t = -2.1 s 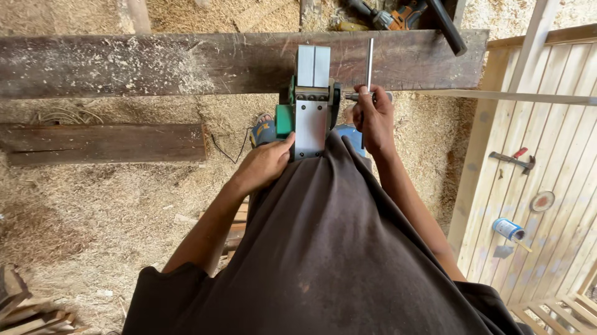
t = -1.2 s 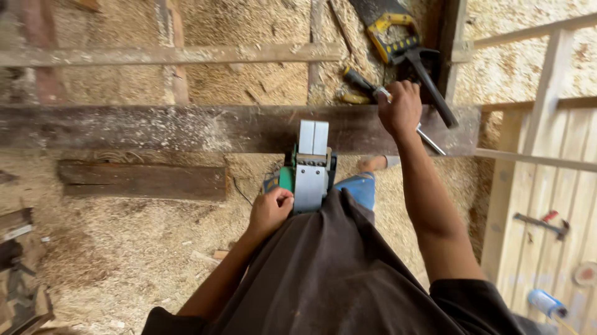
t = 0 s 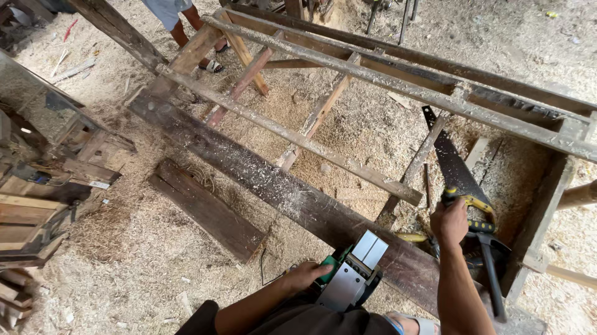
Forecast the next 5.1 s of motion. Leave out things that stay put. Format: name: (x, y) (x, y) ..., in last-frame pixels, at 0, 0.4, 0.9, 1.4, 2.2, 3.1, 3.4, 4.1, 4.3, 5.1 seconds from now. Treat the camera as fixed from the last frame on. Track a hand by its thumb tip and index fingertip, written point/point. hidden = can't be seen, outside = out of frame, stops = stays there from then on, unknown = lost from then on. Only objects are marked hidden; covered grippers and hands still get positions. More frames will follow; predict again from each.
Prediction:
green electric hand planer: (354, 272) (351, 272) (349, 238) (347, 229) (338, 225) stops
chisel with black and yellow handle: (449, 199) (525, 236) (461, 300) (445, 300) (408, 278) (378, 262) (374, 258) (373, 256) (370, 258) (354, 266)
left hand: (331, 266)/(322, 268) (335, 261)/(336, 270) (343, 241)/(328, 226) (345, 231)/(328, 216) (329, 251)/(320, 253) (329, 252)/(325, 254) (329, 252)/(326, 253) (326, 247)/(324, 245) (325, 246)/(322, 245) (320, 251)/(315, 251)
right hand: (439, 202)/(455, 201) (565, 239)/(552, 226) (501, 292)/(479, 289) (462, 292)/(448, 285) (389, 268)/(388, 269) (358, 253)/(361, 252) (354, 252)/(359, 251) (343, 244)/(344, 247) (340, 245)/(342, 248) (325, 261)/(325, 265)

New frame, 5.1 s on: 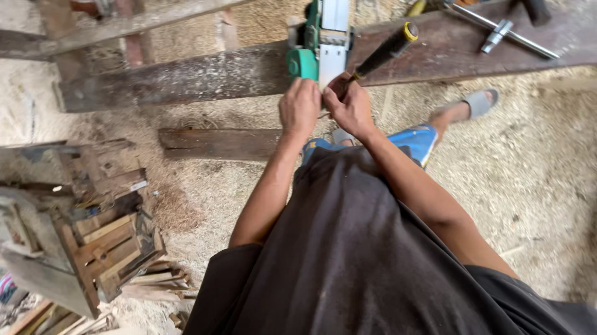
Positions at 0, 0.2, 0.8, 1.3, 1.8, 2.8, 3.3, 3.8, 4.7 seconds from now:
chisel with black and yellow handle: (361, 72) (373, 64) (364, 63) (367, 82) (363, 82) (352, 94) (354, 104) (348, 103) (346, 107)
left hand: (317, 85)/(313, 88) (316, 81)/(314, 83) (317, 83)/(313, 86) (315, 88)/(310, 90) (312, 90)/(309, 88) (306, 95)/(305, 91) (298, 97)/(301, 89) (305, 91)/(303, 92) (302, 92)/(301, 91)
right hand: (328, 90)/(332, 94) (334, 73)/(337, 73) (330, 76)/(336, 77) (330, 82)/(334, 85) (331, 79)/(336, 81) (323, 86)/(329, 88) (326, 89)/(329, 90) (322, 87)/(328, 91) (318, 92)/(322, 94)

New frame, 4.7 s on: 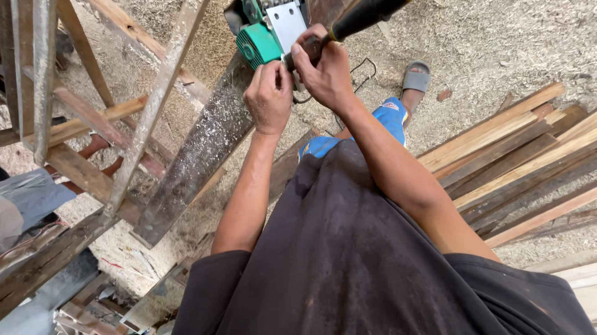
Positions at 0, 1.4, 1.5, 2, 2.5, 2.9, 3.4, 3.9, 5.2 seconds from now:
chisel with black and yellow handle: (334, 35) (332, 33) (330, 32) (340, 35) (334, 39) (348, 20) (323, 48) (372, 57) (377, 48)
left hand: (282, 65)/(279, 64) (281, 71)/(277, 75) (282, 72)/(279, 76) (285, 66)/(281, 64) (259, 106)/(258, 106) (218, 169)/(221, 164) outside (261, 125)/(260, 128) (286, 151)/(287, 161)
right hand: (294, 48)/(301, 47) (296, 48)/(302, 47) (294, 46)/(301, 44) (298, 48)/(304, 48) (291, 62)/(296, 59) (309, 52)/(314, 52) (308, 57)/(310, 59) (362, 64)/(361, 59) (363, 54)/(364, 53)

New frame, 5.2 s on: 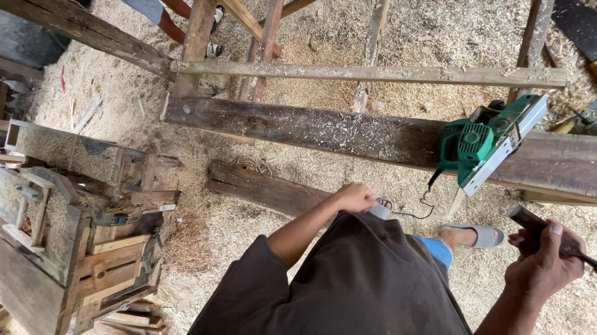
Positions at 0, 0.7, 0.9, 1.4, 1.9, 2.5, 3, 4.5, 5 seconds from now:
chisel with black and yellow handle: (564, 242) (557, 233) (557, 234) (559, 240) (556, 233) (558, 232) (560, 240) (561, 245) (585, 249)
left hand: (375, 205)/(364, 210) (359, 214)/(348, 222) (356, 214)/(343, 221) (340, 218)/(336, 231) (342, 216)/(339, 227) (336, 205)/(335, 201) (343, 204)/(347, 199) (359, 202)/(359, 199) (389, 188)/(388, 186)
right hand: (550, 234)/(548, 233) (542, 225)/(540, 224) (544, 226)/(541, 225) (545, 229)/(542, 228) (538, 222)/(534, 221) (543, 222)/(541, 222) (546, 231)/(543, 229) (557, 239)/(539, 232) (552, 216)/(539, 210)

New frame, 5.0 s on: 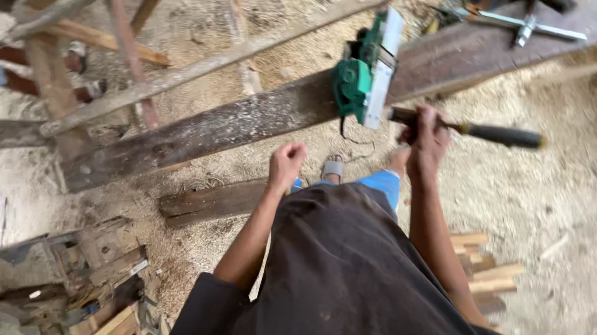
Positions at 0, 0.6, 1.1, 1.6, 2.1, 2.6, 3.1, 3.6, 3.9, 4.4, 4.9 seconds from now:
green electric hand planer: (369, 73) (369, 73) (369, 73) (369, 73) (369, 73) (369, 73) (369, 73) (365, 79) (364, 78) (366, 80) (361, 89)
chisel with black and yellow handle: (465, 128) (453, 116) (422, 52) (364, 18) (450, 51) (475, 131) (460, 147) (432, 118) (429, 116) (413, 136) (442, 153)
left hand: (304, 150)/(304, 149) (367, 105)/(366, 103) (61, 160)/outside outside outside (326, 133)/(323, 136) (369, 105)/(363, 106) (350, 106)/(341, 93) (354, 97)/(349, 69) (357, 99)/(353, 72) (348, 99)/(333, 86)
right hand: (431, 112)/(421, 111) (421, 103)/(408, 102) (424, 46)/(405, 60) (323, 20)/(314, 39) (412, 46)/(394, 56) (437, 113)/(421, 117) (427, 127)/(413, 132) (401, 107)/(391, 107) (399, 103)/(388, 102) (385, 124)/(376, 126) (415, 144)/(406, 142)

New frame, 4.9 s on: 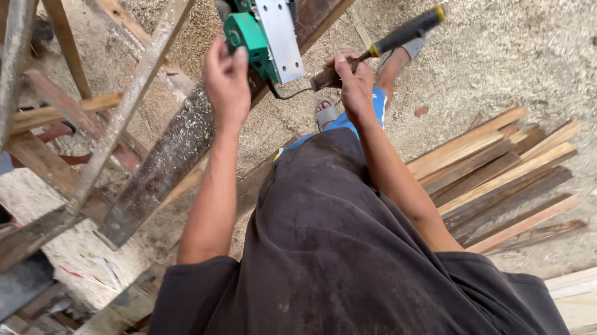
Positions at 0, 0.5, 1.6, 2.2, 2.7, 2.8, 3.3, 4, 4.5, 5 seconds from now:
green electric hand planer: (264, 28) (259, 24) (258, 20) (257, 17) (252, 5) (254, 3) (259, 8) (259, 14) (256, 9) (273, 4)
chisel with black and yellow handle: (375, 51) (402, 57) (368, 28) outside outside outside (380, 15) (544, 194) (512, 58) outside
left hand: (240, 54)/(226, 46) (232, 63)/(287, 53) (234, 25)/(225, 13) (239, 20)/(237, 19) (248, 13)/(241, 12) (249, 13)/(241, 11) outside outside outside outside
right hand: (341, 58)/(333, 61) (365, 63)/(358, 61) (347, 33)/(339, 41) outside outside outside (327, 25)/(330, 25) (512, 180)/(521, 178) (477, 90)/(485, 89) outside

